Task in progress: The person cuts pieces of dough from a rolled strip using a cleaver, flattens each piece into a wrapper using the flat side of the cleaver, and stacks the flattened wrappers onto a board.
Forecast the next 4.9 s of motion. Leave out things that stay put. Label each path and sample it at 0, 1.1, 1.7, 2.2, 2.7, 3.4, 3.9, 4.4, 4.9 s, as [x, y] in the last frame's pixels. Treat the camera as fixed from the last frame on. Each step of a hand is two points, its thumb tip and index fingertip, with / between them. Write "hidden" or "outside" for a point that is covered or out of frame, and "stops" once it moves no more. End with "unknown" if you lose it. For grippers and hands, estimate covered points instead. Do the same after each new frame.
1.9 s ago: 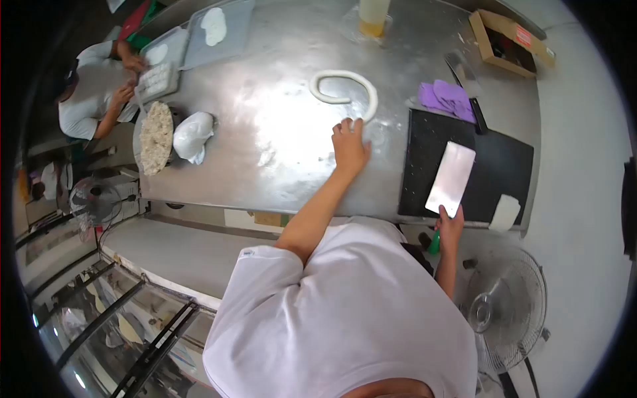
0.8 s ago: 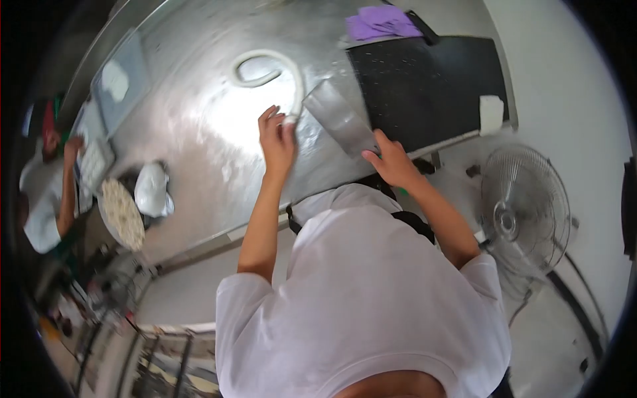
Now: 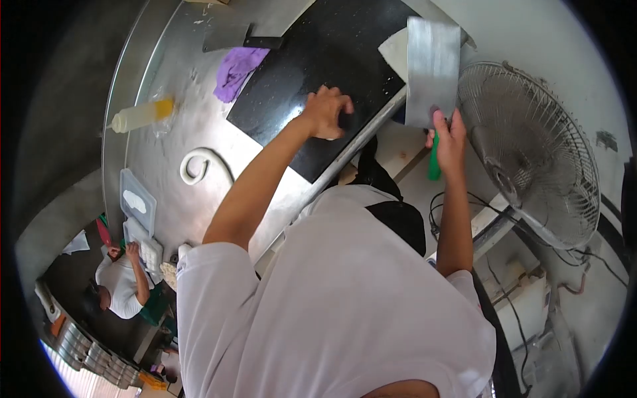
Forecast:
green-handled cleaver: [433, 82] [414, 163] [341, 135] [341, 129] [342, 121] [347, 110] [349, 114] [350, 123] [357, 117]
left hand: [331, 129]/[341, 106] [376, 118]/[365, 83] [362, 136]/[361, 91] [358, 144]/[372, 102] [361, 137]/[388, 98] [371, 119]/[377, 70] [371, 121]/[377, 71] [371, 131]/[375, 83] [384, 123]/[392, 79]
right hand: [434, 110]/[434, 108] [410, 177]/[409, 187] [350, 163]/[367, 144] [342, 165]/[366, 144] [338, 160]/[365, 144] [357, 152]/[374, 123] [360, 149]/[375, 121] [364, 159]/[376, 129] [370, 151]/[383, 123]

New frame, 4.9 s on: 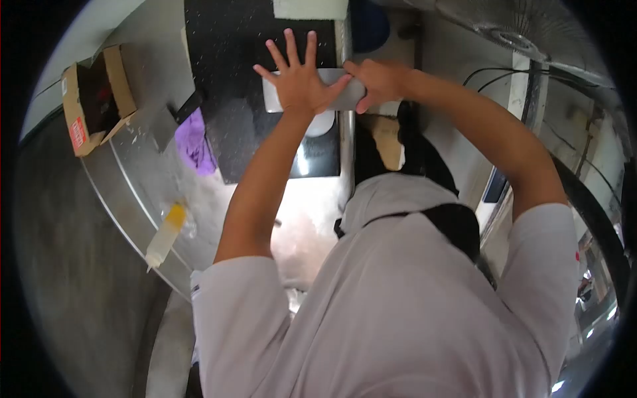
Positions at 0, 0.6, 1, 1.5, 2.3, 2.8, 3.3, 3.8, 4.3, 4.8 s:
green-handled cleaver: [320, 90] [314, 70] [308, 76] [304, 74] [340, 103] [365, 102] [324, 123] [305, 96] [279, 138] [271, 219]
white dough piece: [317, 120] [317, 120] [317, 120] [317, 120] [312, 123] [295, 127] [282, 99] [202, 10] [202, 21] [202, 21]
left hand: [349, 72]/[314, 28] [337, 59]/[301, 14] [330, 65]/[314, 19] [332, 69]/[314, 17] [307, 99]/[315, 90] [284, 117]/[280, 113] [281, 101]/[277, 93] [197, 26]/[175, 32] [265, 224]/[254, 231] [276, 233]/[270, 235]
right hand: [361, 109]/[349, 72] [352, 109]/[339, 67] [338, 107]/[340, 68] [339, 105]/[338, 66] [350, 131]/[352, 105] [386, 124]/[392, 100] [357, 120]/[345, 100] [341, 90]/[334, 72] [309, 126]/[295, 113] [287, 212]/[276, 205]

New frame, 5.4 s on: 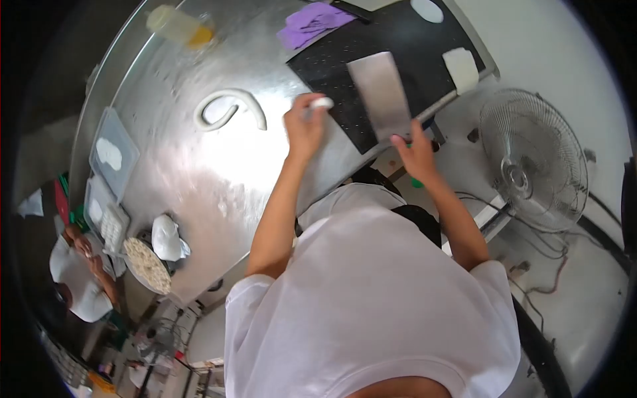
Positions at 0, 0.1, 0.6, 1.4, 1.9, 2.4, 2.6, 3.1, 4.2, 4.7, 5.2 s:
green-handled cleaver: [384, 102] [431, 111] [472, 111] [469, 94] [429, 134] [409, 102] [403, 102] [400, 103] [418, 100] [423, 95] [429, 86]
white dough piece: [321, 103] [384, 107] [391, 108] stops
left hand: [323, 108]/[321, 101] [379, 106]/[382, 99] [420, 106]/[419, 82] [436, 116]/[436, 87] [436, 67]/[420, 39] [424, 111]/[437, 78] [418, 113]/[435, 80] [415, 119]/[441, 90] [432, 114]/[447, 77] [440, 108]/[451, 69] [441, 103]/[458, 69]
right hand: [393, 137]/[403, 127] [425, 142]/[433, 136] [471, 130]/[466, 131] [469, 104]/[461, 116] [427, 153]/[427, 156] [408, 132]/[425, 119] [399, 137]/[415, 123] [393, 136]/[409, 124] [415, 132]/[431, 116] [425, 126]/[438, 106] [425, 117]/[439, 100]

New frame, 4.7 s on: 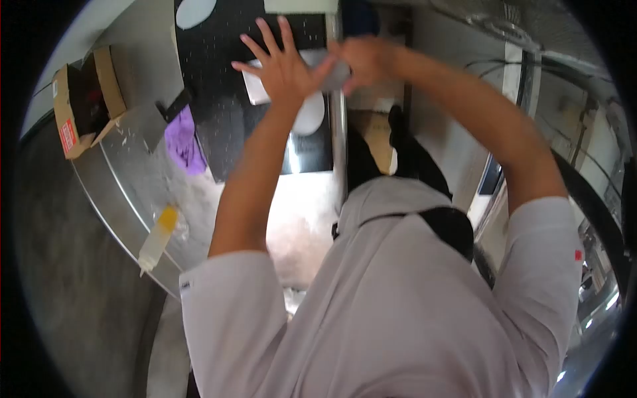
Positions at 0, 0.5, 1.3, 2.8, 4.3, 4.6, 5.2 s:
green-handled cleaver: [304, 75] [296, 61] [295, 63] [358, 73] [287, 89] [266, 154] [268, 227]
rolled dough strip: [224, 223] [224, 223] [224, 223] [224, 223] [224, 223] [219, 233] [222, 239]
white dough piece: [307, 113] [307, 113] [307, 113] [297, 122] [192, 19] stops
left hand: [334, 58]/[282, 19] [328, 52]/[287, 6] [326, 68]/[320, 17] [285, 119]/[280, 111] [230, 203]/[216, 218] [256, 225]/[249, 229] [269, 238]/[261, 240]
right hand: [344, 94]/[333, 53] [333, 89]/[323, 49] [325, 98]/[331, 58] [367, 111]/[374, 93] [327, 90]/[320, 74] [297, 151]/[289, 134] [287, 222]/[281, 216]

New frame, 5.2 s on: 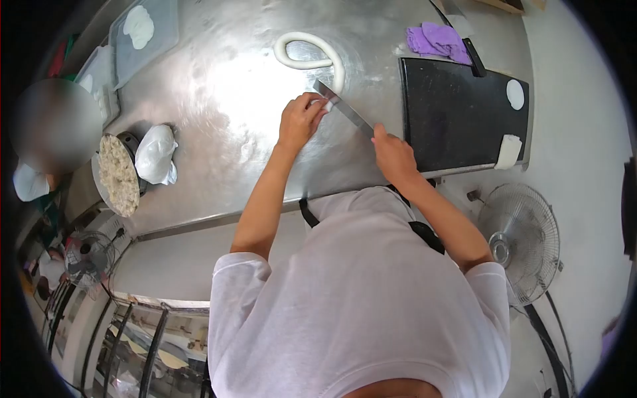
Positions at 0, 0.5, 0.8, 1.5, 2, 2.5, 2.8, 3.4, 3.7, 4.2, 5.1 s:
green-handled cleaver: [347, 111] [439, 148] [479, 213] [505, 163] [510, 167] [462, 191] [451, 159] [463, 150] [457, 152] [449, 160] [464, 162]
rolled dough strip: [306, 38] [329, 52] stops
white dough piece: [328, 104] [407, 119] [455, 158] hidden hidden [460, 162] stops
left hand: [325, 111]/[325, 101] [406, 124]/[407, 115] [459, 159]/[464, 154] [470, 172]/[485, 141] [475, 174]/[484, 149] [494, 146]/[499, 120] [456, 174]/[479, 149] [462, 173]/[487, 157] [455, 174]/[484, 162] [448, 183]/[475, 171] [467, 178]/[493, 160]
right hand: [372, 141]/[379, 134] [434, 179]/[444, 178] [460, 224]/[462, 226] [503, 171]/[496, 171] [505, 176]/[496, 178] [457, 205]/[452, 204] [438, 184]/[446, 173] [445, 176]/[455, 173] [437, 176]/[450, 172] [432, 184]/[443, 180] [452, 185]/[464, 175]

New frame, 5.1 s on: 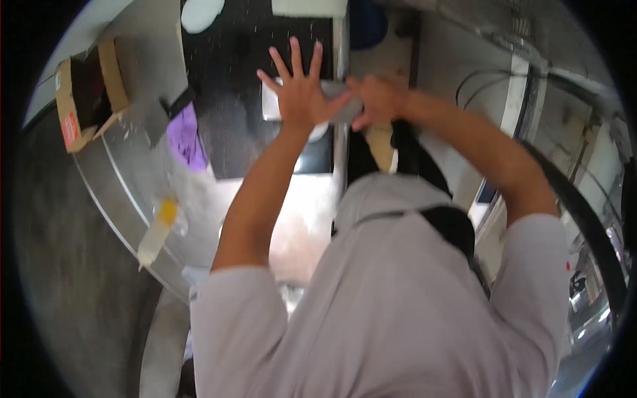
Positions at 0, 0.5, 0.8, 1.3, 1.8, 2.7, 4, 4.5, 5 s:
green-handled cleaver: [318, 101] [313, 80] [315, 89] [302, 84] [316, 76] [345, 138] [198, 182] [243, 230] [253, 228]
white dough piece: [315, 127] [315, 127] [315, 127] [315, 127] [315, 127] [221, 110] [197, 18] stops
left hand: [350, 86]/[316, 38] [345, 67]/[303, 22] [346, 74]/[315, 24] [335, 83]/[322, 30] [303, 113]/[325, 85] [221, 110]/[214, 101] [265, 177]/[267, 167] [264, 243]/[254, 245] [261, 234]/[257, 237]
right hand: [356, 119]/[350, 81] [358, 102]/[347, 63] [352, 113]/[347, 73] [334, 119]/[343, 82] [338, 103]/[339, 80] [376, 159]/[377, 140] [230, 188]/[226, 182] [255, 222]/[249, 215] [273, 219]/[269, 214]

